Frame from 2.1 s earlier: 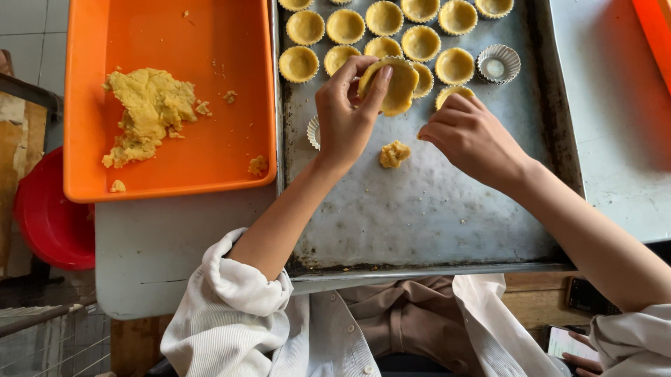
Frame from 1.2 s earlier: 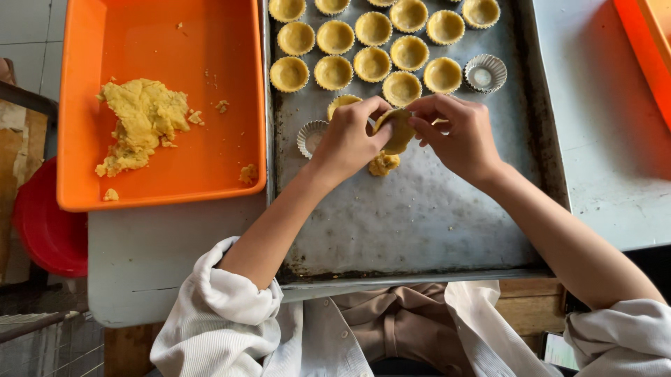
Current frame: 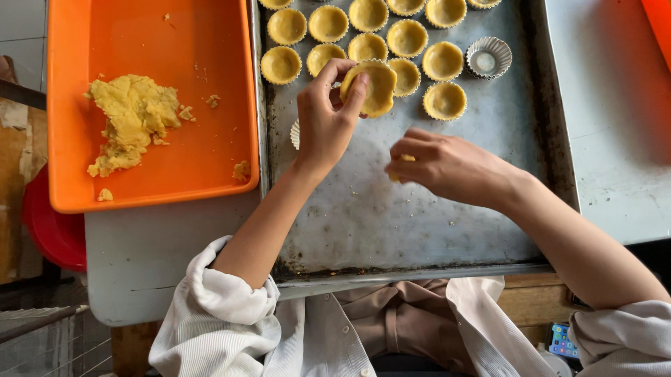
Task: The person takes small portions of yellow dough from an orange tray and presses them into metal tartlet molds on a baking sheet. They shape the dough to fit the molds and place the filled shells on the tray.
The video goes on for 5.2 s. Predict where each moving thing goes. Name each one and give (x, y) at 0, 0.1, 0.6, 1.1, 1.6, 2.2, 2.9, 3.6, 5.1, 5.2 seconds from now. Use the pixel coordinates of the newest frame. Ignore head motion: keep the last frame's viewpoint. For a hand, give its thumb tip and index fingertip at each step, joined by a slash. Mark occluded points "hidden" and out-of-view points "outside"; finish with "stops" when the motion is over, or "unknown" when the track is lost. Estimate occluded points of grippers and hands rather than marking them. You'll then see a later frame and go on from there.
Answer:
dough-lined fluted tartlet mold: (369, 88) (369, 87) (370, 89) (371, 90) (379, 96) (402, 121) (405, 122) (408, 141) (407, 127) (407, 129)
small lump of yellow dough scraps: (401, 168) (404, 185) (407, 183) (399, 174) (395, 160) (411, 156) stops
left hand: (365, 76)/(365, 77) (366, 75)/(365, 77) (367, 76)/(367, 78) (367, 77)/(367, 79) (373, 82)/(372, 80) (399, 116)/(398, 108) (405, 114)/(409, 113) (406, 127)/(400, 119) (404, 117)/(396, 110) (405, 120)/(395, 112)
right hand: (397, 178)/(395, 170) (405, 198)/(399, 190) (412, 185)/(411, 188) (400, 174)/(406, 178) (392, 167)/(397, 166) (412, 120)/(423, 107) (410, 127)/(416, 101) (416, 125)/(412, 118) (412, 113)/(415, 107) (411, 115)/(414, 110)

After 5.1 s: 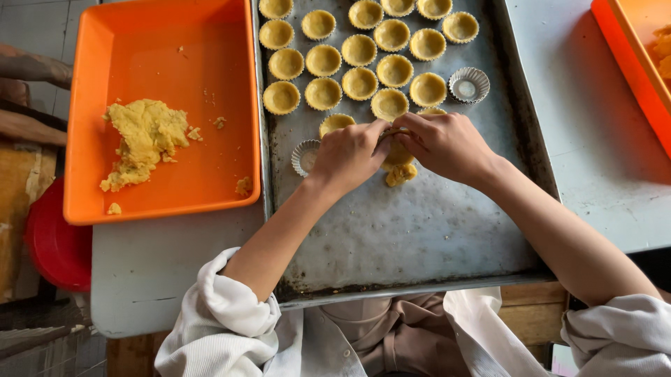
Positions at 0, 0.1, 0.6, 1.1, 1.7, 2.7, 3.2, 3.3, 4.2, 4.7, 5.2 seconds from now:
dough-lined fluted tartlet mold: (396, 148) (396, 150) (396, 150) (397, 150) (396, 146) (396, 144) (396, 141) (392, 137) (394, 129) (390, 147) (390, 161)
left hand: (394, 139)/(387, 132) (394, 141)/(386, 134) (391, 142)/(384, 136) (393, 143)/(385, 137) (394, 138)/(386, 130) (389, 134)/(389, 121) (388, 133)/(388, 125) (384, 128)/(383, 121) (384, 125)/(384, 115) (388, 154)/(390, 135) (389, 160)/(391, 152)
right hand: (401, 135)/(403, 130) (400, 137)/(403, 132) (400, 139)/(400, 133) (401, 139)/(399, 133) (402, 134)/(397, 125) (401, 133)/(402, 127) (412, 130)/(410, 120) (406, 138)/(407, 122) (399, 130)/(403, 111) (401, 146)/(405, 132) (400, 155)/(402, 144)

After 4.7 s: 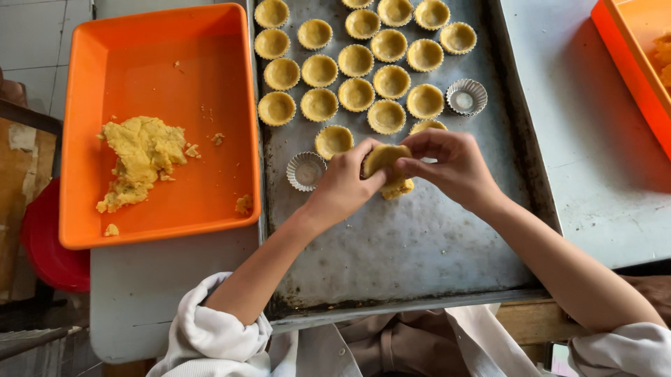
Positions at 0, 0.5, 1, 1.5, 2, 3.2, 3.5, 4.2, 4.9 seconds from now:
dough-lined fluted tartlet mold: (387, 164) (387, 179) (388, 176) (384, 165) (373, 156) (391, 167) (393, 181) (390, 169) (370, 151)
left hand: (386, 172)/(387, 152) (387, 177)/(388, 169) (387, 177)/(391, 165) (386, 163)/(387, 155) (375, 154)/(371, 147) (389, 169)/(388, 161) (392, 172)/(395, 169) (385, 158)/(389, 156) (371, 146)/(359, 138)
right hand: (399, 163)/(402, 149) (397, 173)/(399, 161) (402, 164)/(400, 154) (406, 160)/(409, 149) (394, 186)/(395, 184) (403, 158)/(398, 144) (398, 165)/(395, 160) (407, 157)/(403, 149) (401, 176)/(406, 178)

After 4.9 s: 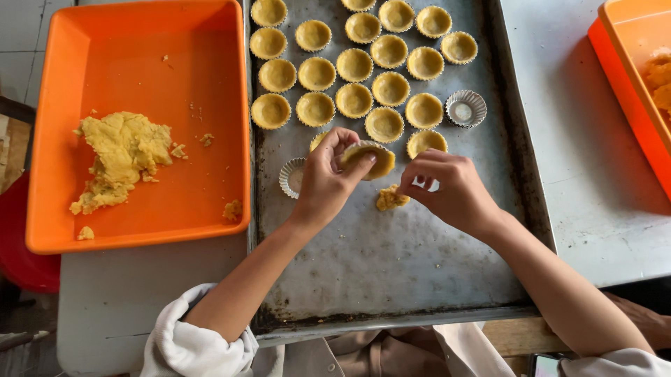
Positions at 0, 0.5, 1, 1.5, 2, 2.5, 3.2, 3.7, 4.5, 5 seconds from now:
dough-lined fluted tartlet mold: (368, 160) (388, 183) (377, 171) (376, 172) (381, 181) (374, 163) (364, 147) (365, 160) (392, 185) (394, 187)
left hand: (370, 156)/(357, 146) (395, 177)/(391, 165) (387, 165)/(380, 155) (387, 166)/(383, 152) (389, 169)/(379, 156) (382, 153)/(372, 143) (367, 136)/(363, 124) (375, 148)/(365, 140) (394, 174)/(389, 160) (388, 170)/(389, 161)
right hand: (399, 187)/(404, 190) (403, 179)/(407, 170) (409, 169)/(403, 166) (411, 170)/(409, 167) (411, 172)/(413, 170) (396, 176)/(404, 167) (407, 176)/(409, 165) (409, 191)/(406, 184) (405, 177)/(398, 162) (406, 172)/(396, 161)

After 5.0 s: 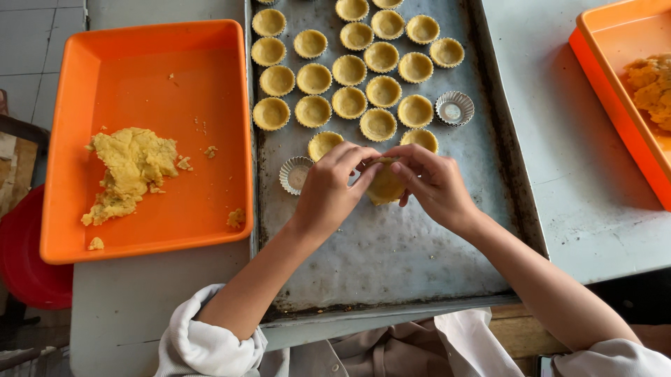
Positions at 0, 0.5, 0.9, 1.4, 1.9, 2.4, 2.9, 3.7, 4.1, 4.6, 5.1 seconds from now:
dough-lined fluted tartlet mold: (385, 180) (376, 169) (377, 170) (373, 171) (374, 174) (379, 180) (380, 182) (377, 174) (381, 176) (380, 179) (385, 175)
left hand: (378, 164)/(379, 155) (374, 156)/(370, 146) (374, 155)/(373, 146) (373, 155)/(369, 146) (372, 157)/(371, 150) (380, 164)/(379, 155) (380, 165)/(383, 156) (378, 159)/(375, 145) (380, 163)/(378, 145) (381, 163)/(378, 140) (383, 165)/(376, 148)
right hand: (396, 166)/(387, 156) (388, 175)/(382, 147) (391, 174)/(386, 147) (390, 177)/(386, 148) (392, 171)/(386, 151) (397, 164)/(388, 154) (401, 163)/(392, 158) (398, 165)/(387, 151) (401, 163)/(390, 149) (406, 163)/(392, 154) (408, 154)/(392, 147)

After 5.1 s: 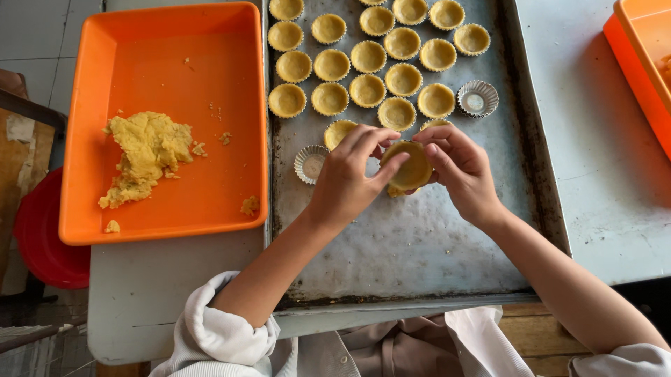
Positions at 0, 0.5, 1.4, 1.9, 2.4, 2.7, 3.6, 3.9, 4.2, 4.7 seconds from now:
dough-lined fluted tartlet mold: (407, 165) (397, 166) (393, 162) (392, 162) (390, 162) (392, 161) (393, 167) (398, 166) (397, 169) (393, 162)
left hand: (406, 155)/(399, 136) (398, 147)/(396, 137) (394, 145)/(387, 139) (400, 147)/(398, 132) (395, 143)/(399, 132) (396, 143)/(397, 133) (401, 149)/(404, 138) (400, 150)/(405, 137) (399, 150)/(402, 140) (392, 143)/(391, 135)
right hand: (431, 145)/(415, 137) (418, 160)/(405, 141) (414, 173)/(412, 135) (410, 173)/(409, 138) (410, 172)/(409, 140) (407, 172)/(407, 137) (413, 160)/(409, 143) (417, 153)/(413, 141) (419, 155)/(414, 141) (409, 168)/(406, 138)

